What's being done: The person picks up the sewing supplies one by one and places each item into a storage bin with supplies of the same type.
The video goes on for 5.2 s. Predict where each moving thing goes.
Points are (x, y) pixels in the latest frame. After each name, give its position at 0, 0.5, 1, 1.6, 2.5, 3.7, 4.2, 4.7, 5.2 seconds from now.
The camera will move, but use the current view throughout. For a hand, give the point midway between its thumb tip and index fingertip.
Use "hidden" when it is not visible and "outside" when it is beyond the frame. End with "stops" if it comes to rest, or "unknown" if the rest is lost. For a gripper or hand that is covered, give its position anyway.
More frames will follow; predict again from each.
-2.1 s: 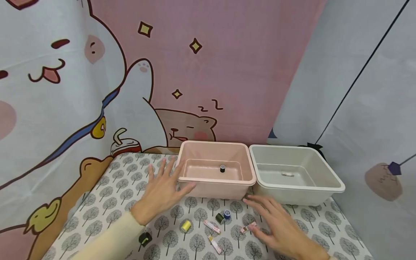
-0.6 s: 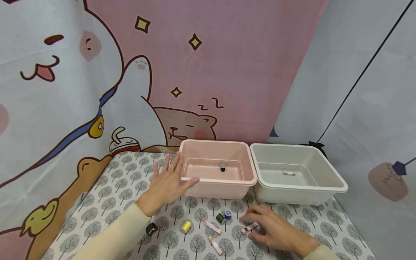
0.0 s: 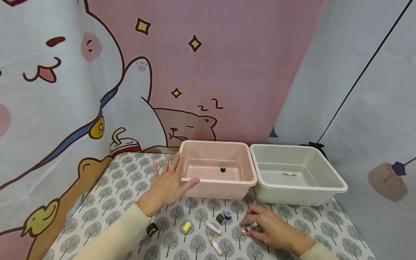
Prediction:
pink and white needle tube: (250, 227) (250, 228) (249, 226) (249, 222) (252, 211) (270, 175) (277, 166) (281, 155) (284, 147)
right hand: (247, 231) (248, 233) (248, 231) (250, 226) (252, 214) (272, 178) (278, 168) (281, 158) (284, 149)

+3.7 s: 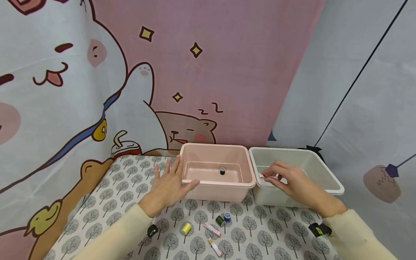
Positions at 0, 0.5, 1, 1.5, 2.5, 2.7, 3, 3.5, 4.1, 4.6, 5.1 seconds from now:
pink and white needle tube: (268, 176) (274, 167) (279, 157) (282, 150) (267, 179) stops
right hand: (270, 180) (276, 170) (279, 160) (282, 152) (276, 151) (276, 151) (276, 152) (276, 155) (275, 163) (270, 174) (263, 188)

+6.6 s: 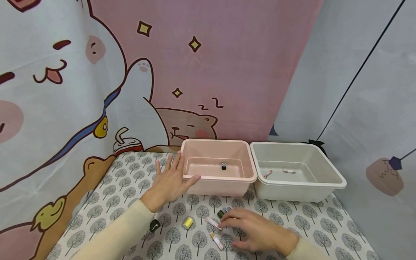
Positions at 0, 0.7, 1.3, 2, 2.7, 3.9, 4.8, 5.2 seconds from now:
pink and white needle tube with yellow tip: (217, 241) (217, 241) (216, 242) (219, 238) (226, 220) (247, 176) (267, 158) (271, 151)
right hand: (229, 237) (219, 242) (217, 243) (220, 240) (227, 222) (251, 178) (271, 159) (275, 152)

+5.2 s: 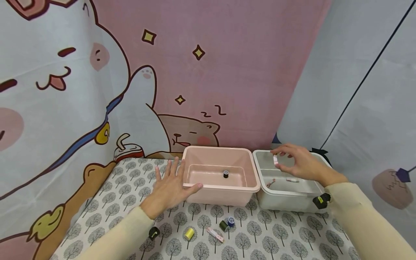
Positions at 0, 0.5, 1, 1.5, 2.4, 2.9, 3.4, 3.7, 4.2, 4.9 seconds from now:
pink and white needle tube with yellow tip: (276, 160) (275, 155) (268, 178) stops
right hand: (278, 160) (277, 156) (277, 156) (275, 160) (271, 170) (268, 178) (262, 187) (258, 195) (252, 208) (242, 221)

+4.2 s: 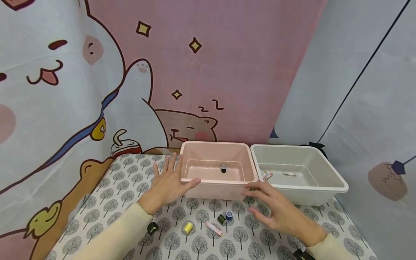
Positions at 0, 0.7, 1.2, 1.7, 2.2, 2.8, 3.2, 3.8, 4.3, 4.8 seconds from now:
blue thread spool: (229, 216) (229, 216) (229, 216) (229, 216) (229, 214) (230, 213) (231, 210) (232, 203) (233, 194) (235, 182)
right hand: (250, 203) (240, 216) (235, 218) (232, 218) (231, 217) (233, 214) (234, 212) (236, 206) (237, 196) (240, 184)

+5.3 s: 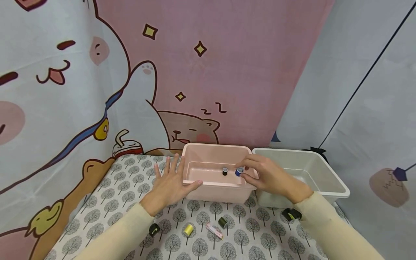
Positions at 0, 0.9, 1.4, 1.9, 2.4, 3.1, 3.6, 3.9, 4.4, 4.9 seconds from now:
blue thread spool: (239, 171) (231, 153) (226, 148) (223, 146) (223, 178) stops
right hand: (243, 173) (234, 153) (229, 148) (226, 146) (224, 148) (227, 153) (228, 161) (230, 166) (233, 176) (235, 187)

